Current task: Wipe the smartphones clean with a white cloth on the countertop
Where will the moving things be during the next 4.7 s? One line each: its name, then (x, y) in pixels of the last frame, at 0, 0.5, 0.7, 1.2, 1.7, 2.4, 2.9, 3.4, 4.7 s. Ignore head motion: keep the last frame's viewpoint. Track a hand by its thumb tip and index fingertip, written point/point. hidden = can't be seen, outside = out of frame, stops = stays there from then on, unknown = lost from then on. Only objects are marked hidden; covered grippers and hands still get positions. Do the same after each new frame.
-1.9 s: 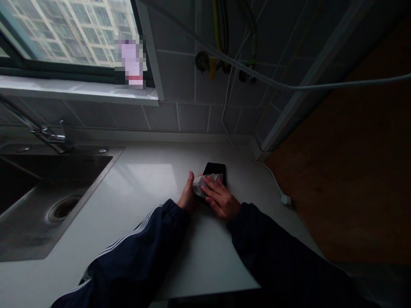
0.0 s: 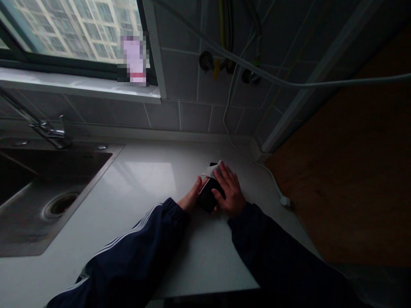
small white cloth: (213, 172) (207, 183) (207, 187) (211, 177) (209, 182) (213, 175) (211, 174) (211, 175) (214, 171)
left hand: (203, 176)/(218, 175) (195, 171)/(214, 175) (194, 171)/(210, 173) (198, 172)/(216, 176) (197, 173)/(219, 180) (201, 173)/(219, 176) (206, 178)/(220, 185) unknown
right hand: (215, 189)/(214, 170) (207, 203)/(201, 188) (207, 208)/(200, 197) (212, 194)/(207, 180) (213, 192)/(207, 185) (216, 189)/(212, 174) stops

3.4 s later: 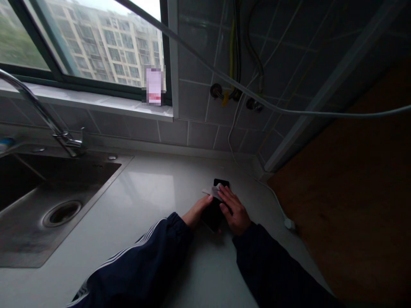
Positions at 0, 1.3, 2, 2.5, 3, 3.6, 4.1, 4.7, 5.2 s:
lilac-backed smartphone: hidden (213, 205) (216, 206) (210, 200) (212, 204) (215, 208) (213, 213) (217, 212) (218, 210)
small white cloth: (215, 192) (219, 187) (213, 188) (206, 209) (219, 190) (223, 186) (225, 188) (217, 199) (226, 189)
right hand: (221, 204)/(216, 191) (220, 206)/(218, 189) (215, 217)/(217, 190) (208, 239)/(200, 213) (216, 215)/(216, 193) (229, 199)/(227, 185) (236, 198)/(230, 188) (224, 215)/(216, 202) (236, 197)/(230, 187)

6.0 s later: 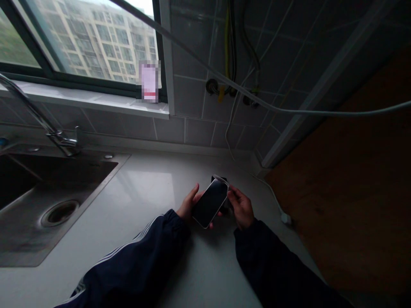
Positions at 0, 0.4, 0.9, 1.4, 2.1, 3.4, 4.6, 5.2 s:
lilac-backed smartphone: (211, 204) (210, 205) (211, 204) (210, 201) (209, 202) (202, 187) (212, 204) (210, 201)
small white cloth: (225, 185) (224, 186) (227, 198) (220, 211) (218, 213) (222, 200) (231, 193) (220, 188)
left hand: (201, 183)/(220, 191) (201, 184)/(219, 192) (202, 186)/(219, 193) (202, 186)/(218, 191) (201, 184)/(218, 192) (201, 183)/(205, 182) (202, 186)/(222, 191) (200, 184)/(217, 187)
right hand: (228, 191)/(224, 185) (228, 191)/(225, 182) (229, 190)/(223, 195) (224, 198)/(223, 208) (221, 202)/(217, 210) (228, 194)/(229, 203) (230, 195)/(230, 192) (213, 211)/(210, 193)

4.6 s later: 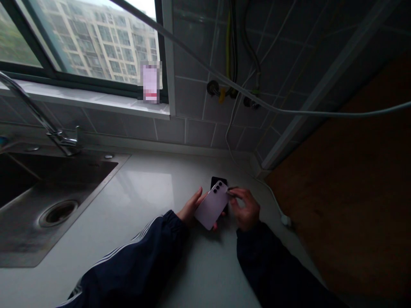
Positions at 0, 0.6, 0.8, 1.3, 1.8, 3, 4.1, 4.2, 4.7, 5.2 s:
small white cloth: (231, 194) (220, 189) (225, 185) (223, 186) (223, 185) (225, 185) (227, 190) (226, 190) (208, 196) (215, 192)
left hand: (202, 187)/(222, 192) (201, 185)/(217, 188) (202, 188)/(220, 192) (203, 189)/(219, 191) (205, 189)/(221, 192) (207, 191)/(222, 192) (208, 192)/(224, 197) (206, 191)/(223, 196) (196, 184)/(216, 186) (201, 186)/(217, 186)
right hand: (230, 196)/(230, 193) (213, 213)/(210, 194) (218, 206)/(217, 188) (215, 208)/(212, 191) (219, 204)/(215, 190) (220, 202)/(219, 187) (223, 199)/(224, 186) (223, 199)/(224, 186) (209, 221)/(202, 204) (209, 217)/(207, 195)

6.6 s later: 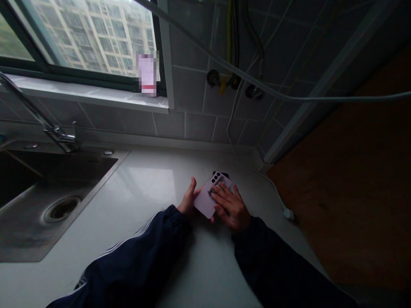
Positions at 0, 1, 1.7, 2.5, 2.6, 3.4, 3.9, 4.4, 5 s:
lilac-backed smartphone: (212, 195) (214, 202) (206, 182) (200, 185) (199, 184) (196, 185) stops
small white cloth: (220, 188) (220, 185) (220, 198) (226, 192) (226, 192) (226, 194) (226, 196) (226, 196) (230, 193)
left hand: (195, 177)/(218, 184) (205, 184)/(221, 191) (200, 179)/(210, 180) (205, 186)/(196, 170) (203, 187)/(196, 170) (197, 186)/(192, 175) (204, 192)/(197, 180) stops
right hand: (216, 207)/(209, 195) (217, 205)/(210, 190) (226, 199)/(216, 199) (231, 190)/(227, 191) (230, 190)/(227, 191) (231, 192)/(226, 192) (230, 193)/(225, 192) (230, 193)/(225, 192) (234, 190)/(229, 187)

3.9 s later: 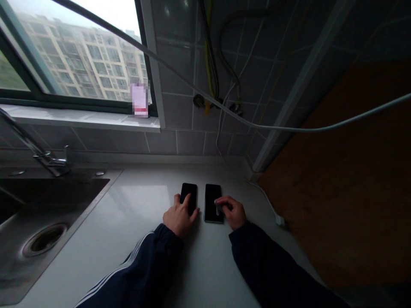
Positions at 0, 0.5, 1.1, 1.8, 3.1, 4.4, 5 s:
larger black smartphone: (213, 203) (213, 203) (213, 203) (214, 203) (210, 207) (208, 215) (206, 213)
small white cloth: (218, 208) (219, 208) (223, 205) (226, 201) (220, 204) (216, 195) (199, 218)
left hand: (197, 206)/(190, 195) (198, 207)/(190, 195) (198, 206)/(187, 194) (207, 210)/(207, 194) (213, 214)/(204, 197) (195, 196)/(209, 195) (187, 196)/(205, 199)
right hand: (223, 205)/(217, 205) (223, 205)/(217, 204) (226, 202)/(221, 199) (229, 197)/(228, 195) (231, 193)/(222, 194) (213, 212)/(211, 193) (202, 237)/(194, 220)

